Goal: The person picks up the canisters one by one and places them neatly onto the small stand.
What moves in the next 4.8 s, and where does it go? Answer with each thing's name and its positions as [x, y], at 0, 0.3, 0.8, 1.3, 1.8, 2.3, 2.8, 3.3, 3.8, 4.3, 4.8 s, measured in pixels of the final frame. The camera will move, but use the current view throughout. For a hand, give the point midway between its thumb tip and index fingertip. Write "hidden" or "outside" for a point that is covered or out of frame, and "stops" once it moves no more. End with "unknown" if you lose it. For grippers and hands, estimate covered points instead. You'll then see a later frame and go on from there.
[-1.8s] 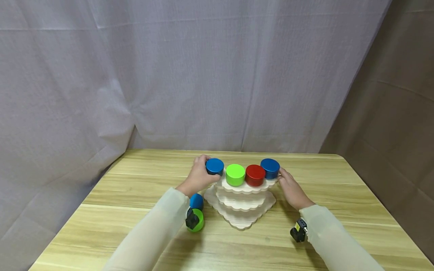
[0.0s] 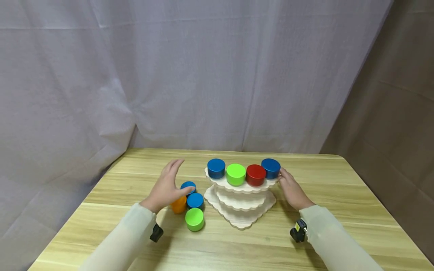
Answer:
orange canister: [179, 205] [179, 205] [179, 205] [178, 203] [178, 203] [178, 202] [177, 200] [175, 194] [177, 186] [190, 184] [201, 189]
left hand: [197, 172] [191, 180] [187, 191] [188, 198] [188, 203] [187, 203] [186, 202] [184, 195] [186, 186] [199, 184] [209, 190]

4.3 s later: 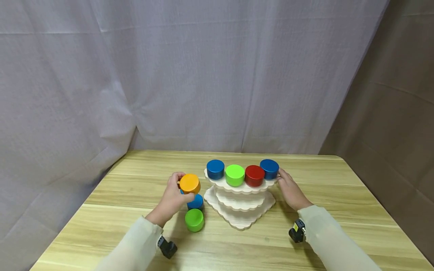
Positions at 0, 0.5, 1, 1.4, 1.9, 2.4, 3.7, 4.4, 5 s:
orange canister: [189, 184] [200, 190] [211, 196] [215, 198] [220, 196] [225, 194] stops
left hand: [198, 185] [208, 191] [219, 198] [224, 200] [228, 197] [231, 194] [206, 207] [202, 216] [203, 219]

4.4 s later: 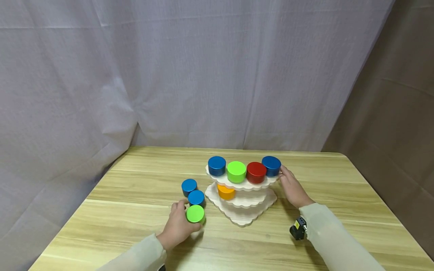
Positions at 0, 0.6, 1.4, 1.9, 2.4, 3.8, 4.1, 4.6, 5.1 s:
lime green canister: [195, 215] [196, 215] [194, 214] [205, 213] [219, 209] [250, 206] [251, 204] [251, 202] [251, 200]
left hand: [204, 213] [204, 215] [203, 215] [214, 214] [227, 212] [258, 207] [259, 204] [259, 202] [259, 199]

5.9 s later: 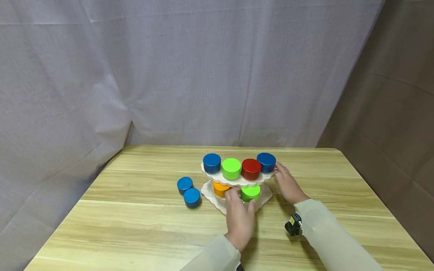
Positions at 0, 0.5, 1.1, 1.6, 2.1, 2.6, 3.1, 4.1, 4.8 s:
left hand: [255, 194] [256, 193] [250, 196] [228, 194] [207, 187] [200, 189] [201, 193] [200, 196] [208, 195]

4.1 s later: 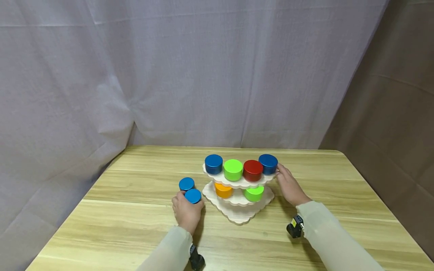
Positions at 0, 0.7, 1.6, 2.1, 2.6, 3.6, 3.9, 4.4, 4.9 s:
blue metal canister: [193, 197] [200, 197] [211, 195] [215, 194] stops
left hand: [202, 197] [209, 196] [221, 196] [225, 194] [225, 194] [202, 188] [197, 184] stops

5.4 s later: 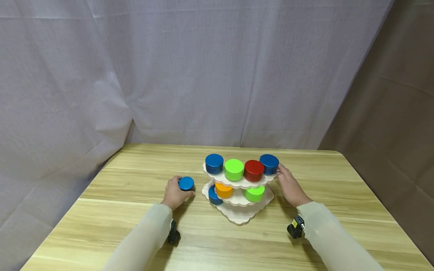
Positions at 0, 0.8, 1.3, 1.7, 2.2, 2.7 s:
blue metal canister: [186, 184] [183, 184] [189, 186] [198, 194] [210, 207] [225, 218]
left hand: [195, 185] [194, 185] [199, 187] [209, 195] [221, 208] [235, 218]

